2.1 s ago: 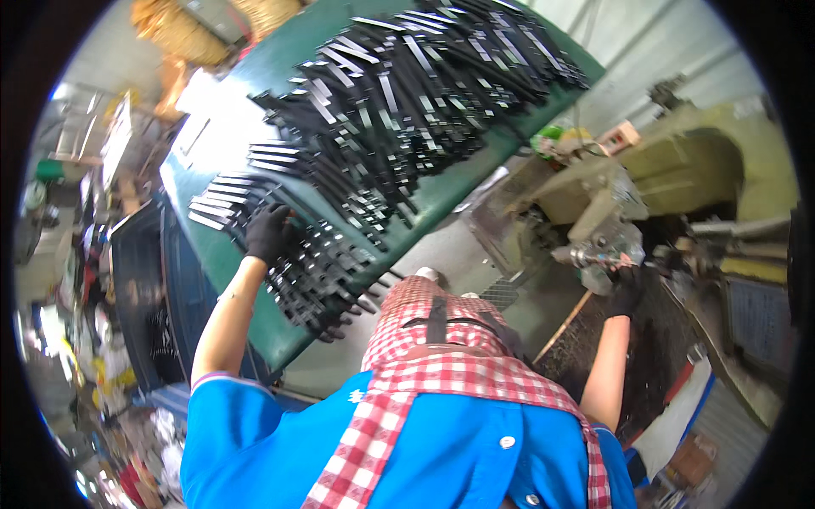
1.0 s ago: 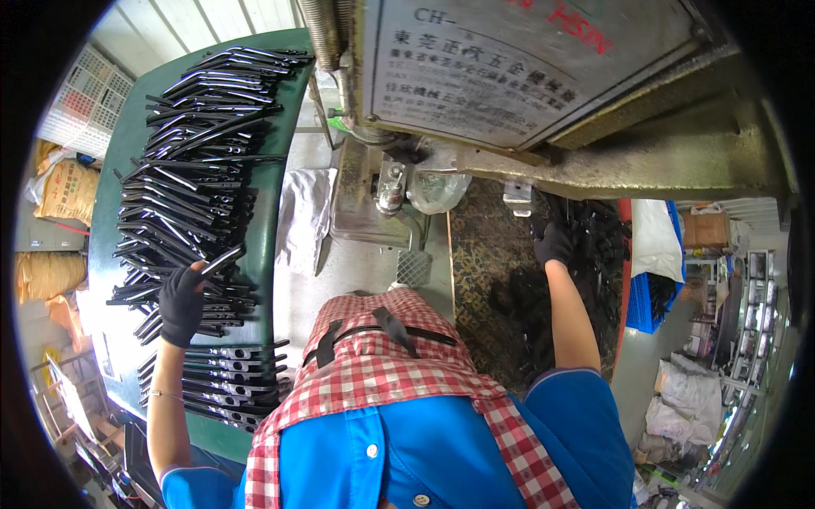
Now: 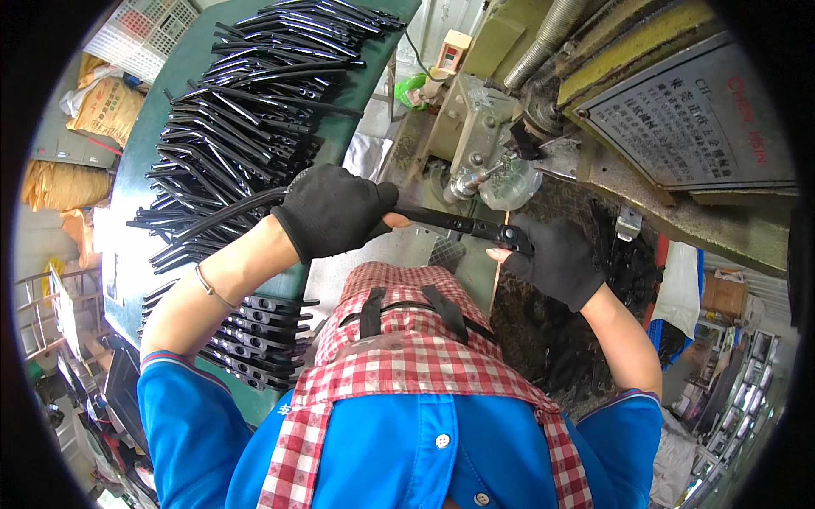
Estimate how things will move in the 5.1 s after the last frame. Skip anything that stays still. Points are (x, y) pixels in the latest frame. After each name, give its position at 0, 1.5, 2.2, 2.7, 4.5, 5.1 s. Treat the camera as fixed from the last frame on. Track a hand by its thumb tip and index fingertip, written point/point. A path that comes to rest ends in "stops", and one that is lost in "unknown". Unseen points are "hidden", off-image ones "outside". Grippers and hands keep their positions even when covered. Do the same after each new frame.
bent black metal tube: (344, 200) (350, 126) (244, 204) (201, 303) (228, 298) (228, 298)
black plastic lever handle: (520, 239) (533, 194) (429, 198) (283, 302) stops
black plastic lever handle: hidden hidden hidden hidden (576, 245) (537, 223)
left hand: (397, 223)/(367, 208) (415, 156)/(418, 141) (325, 208)/(333, 195) (216, 314)/(215, 312) (429, 240)/(412, 222) (425, 227)/(402, 212)
right hand: (496, 255)/(512, 229) (491, 219)/(494, 215) (503, 179)/(508, 177) (539, 158)/(536, 157) (641, 241)/(628, 248) (599, 204)/(588, 216)

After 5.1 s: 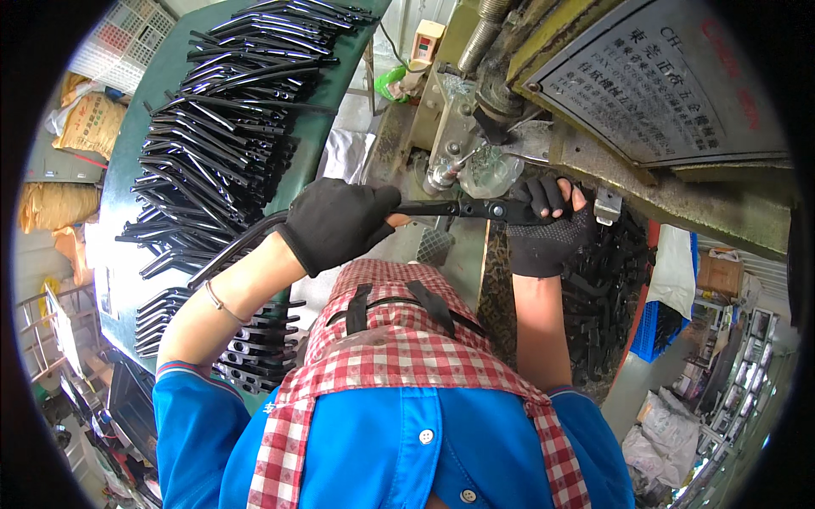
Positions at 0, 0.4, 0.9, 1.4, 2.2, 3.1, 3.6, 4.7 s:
bent black metal tube: (346, 210) (347, 141) (351, 124) (355, 123) (342, 129) (188, 310) (187, 312) (205, 299)
black plastic lever handle: (516, 211) (505, 165) (522, 165) (514, 171) (484, 143) (261, 309) (256, 310) (267, 306)
left hand: (399, 222)/(376, 208) (405, 158)/(388, 143) (412, 147)/(401, 133) (408, 147)/(401, 131) (416, 157)/(433, 136) (218, 298)/(213, 298) (221, 316)/(225, 305) (182, 284)/(181, 267)
right hand: (580, 187)/(570, 201) (544, 148)/(551, 134) (541, 152)/(535, 145) (528, 164)/(512, 167) (486, 161)/(490, 159) (519, 141)/(513, 141) (508, 140)/(498, 141) (520, 260)/(519, 255)

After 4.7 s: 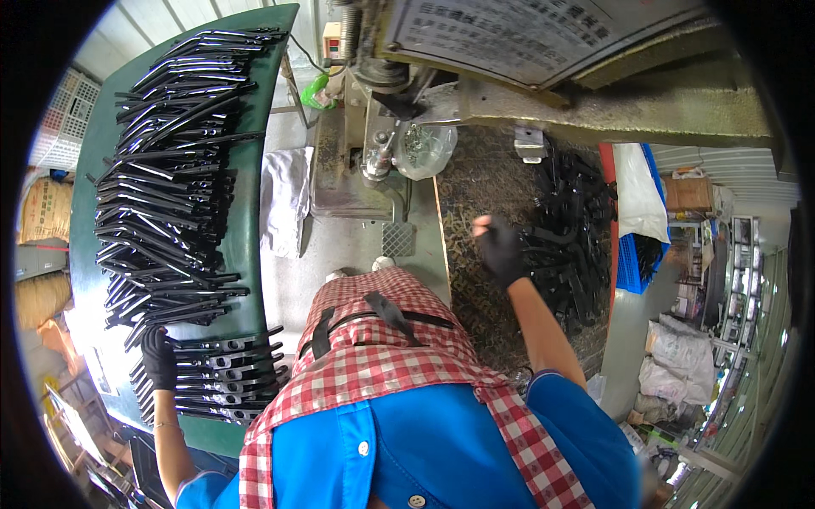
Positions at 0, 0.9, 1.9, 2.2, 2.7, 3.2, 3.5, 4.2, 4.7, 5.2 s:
bent black metal tube: (163, 324) (215, 259) (279, 199) (280, 148) (281, 139) (290, 130) (294, 133) (295, 140) (288, 129) (286, 134)
black plastic lever handle: hidden (491, 205) (441, 177) (437, 143) (448, 141) (448, 123) (450, 122) (441, 134) stops
left hand: (166, 343)/(160, 327) (255, 252)/(247, 244) (358, 191)/(330, 189) (349, 152)/(324, 141) (356, 143)/(333, 139) (365, 134)/(344, 129) (365, 134)/(341, 129) (358, 141)/(346, 131) (360, 136)/(341, 132) (361, 137)/(344, 126)
right hand: (477, 229)/(475, 224) (489, 205)/(480, 191) (435, 175)/(446, 172) (444, 140)/(435, 119) (457, 142)/(449, 113) (446, 123)/(452, 112) (443, 117)/(457, 126) (428, 124)/(453, 134) (435, 128)/(437, 121) (434, 120)/(440, 124)

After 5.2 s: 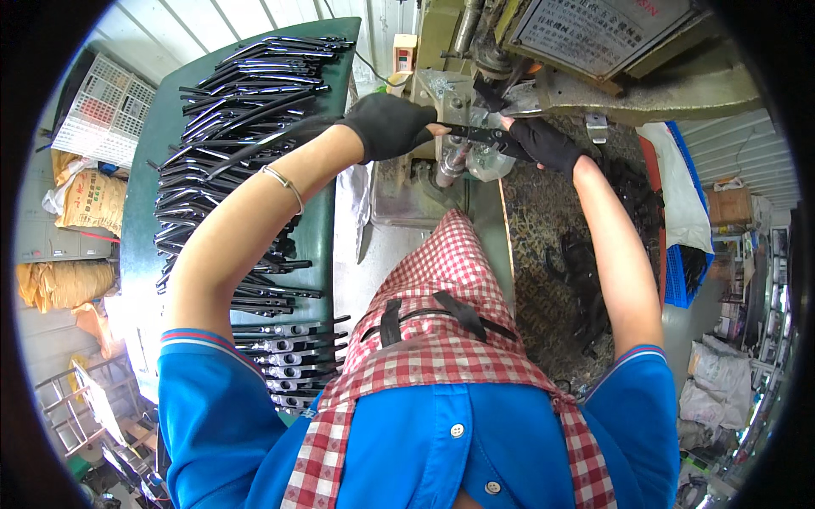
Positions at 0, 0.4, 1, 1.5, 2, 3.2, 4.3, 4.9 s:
bent black metal tube: (376, 125) (376, 122) (365, 127) (358, 131) (208, 346) (262, 314) stops
black plastic lever handle: (511, 143) (510, 146) (516, 157) (497, 122) (316, 323) stops
bent black metal tube: hidden hidden hidden hidden hidden (218, 294) (386, 198) (357, 190)
black plastic lever handle: hidden hidden hidden hidden hidden hidden (574, 188) (520, 190)
left hand: (443, 133)/(424, 124) (434, 143)/(426, 127) (411, 146)/(404, 133) (422, 141)/(434, 124) (252, 333)/(256, 329) (212, 309)/(209, 293) (446, 207)/(421, 197) (413, 196)/(384, 192)
right hand: (503, 124)/(506, 129) (509, 124)/(515, 141) (503, 188)/(505, 186) (492, 163)/(495, 167) (488, 153)/(492, 150) (468, 134)/(469, 128) (598, 176)/(584, 166) (526, 167)/(522, 179)

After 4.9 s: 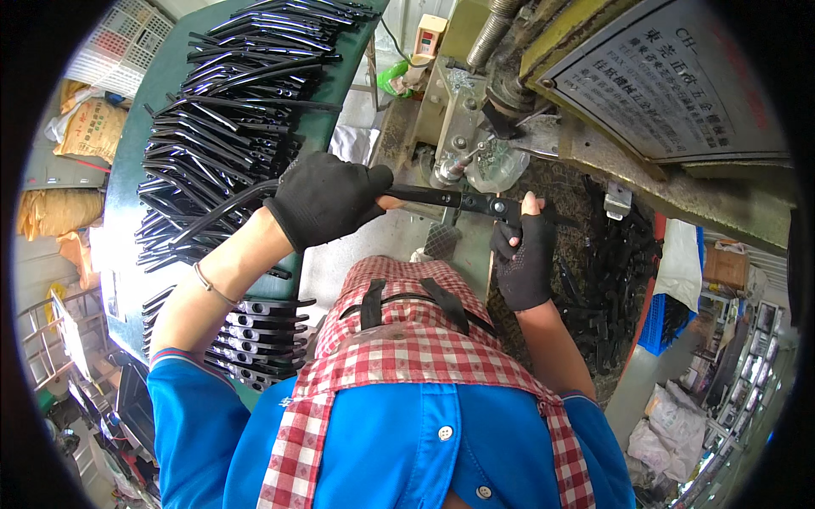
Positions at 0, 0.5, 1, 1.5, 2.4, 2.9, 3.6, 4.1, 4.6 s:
bent black metal tube: (334, 188) (349, 128) (355, 122) (351, 116) (167, 301) (178, 309) (223, 290) stops
black plastic lever handle: (517, 211) (523, 166) (513, 169) (517, 177) (281, 277) (272, 306) (279, 295) stops
bent black metal tube: hidden hidden hidden hidden hidden hidden (207, 258) (176, 203) (262, 182)
left hand: (394, 204)/(365, 192) (411, 152)/(391, 136) (413, 152)/(397, 135) (406, 142)/(407, 126) (230, 284)/(239, 276) (227, 298)/(226, 285) (213, 269)/(211, 256) (181, 202)/(182, 181) (285, 183)/(298, 162)
right hand: (528, 196)/(520, 207) (542, 159)/(537, 170) (528, 160)/(519, 177) (501, 181)/(500, 182) (492, 164)/(501, 158) (497, 156)/(504, 158) (486, 143)/(488, 146) (592, 265)/(601, 263) (592, 272)/(600, 261)

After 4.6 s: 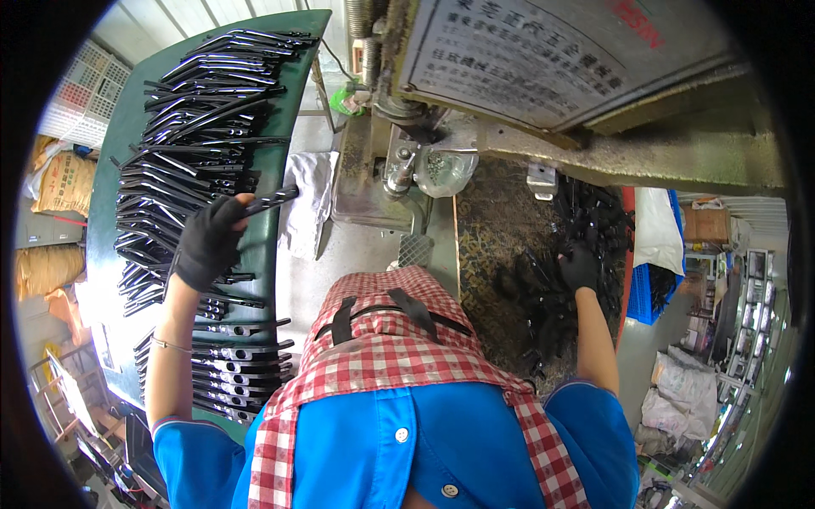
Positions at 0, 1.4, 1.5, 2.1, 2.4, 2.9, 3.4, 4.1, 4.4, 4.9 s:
bent black metal tube: (223, 223) (293, 194) (292, 194) (307, 169) (312, 148) (322, 134) (316, 137) (239, 220) (192, 323) (198, 336)
black plastic lever handle: (570, 252) (472, 218) (473, 218) (476, 174) (474, 171) (475, 174) (472, 181) (384, 201) (267, 311) (259, 334)
left hand: (244, 220)/(252, 198) (347, 214)/(323, 202) (349, 211)/(324, 198) (359, 180)/(346, 167) (368, 165)/(358, 148) (380, 159)/(371, 142) (350, 157)/(356, 148) (281, 228)/(288, 211) (201, 323)/(207, 317) (203, 319)/(197, 310)
right hand: (564, 256)/(571, 245) (456, 232)/(473, 202) (454, 237)/(469, 204) (459, 190)/(471, 156) (454, 193)/(466, 166) (452, 188)/(467, 165) (434, 219)/(435, 212) (443, 166)/(452, 163) (445, 166)/(452, 165) (453, 142)/(453, 145)

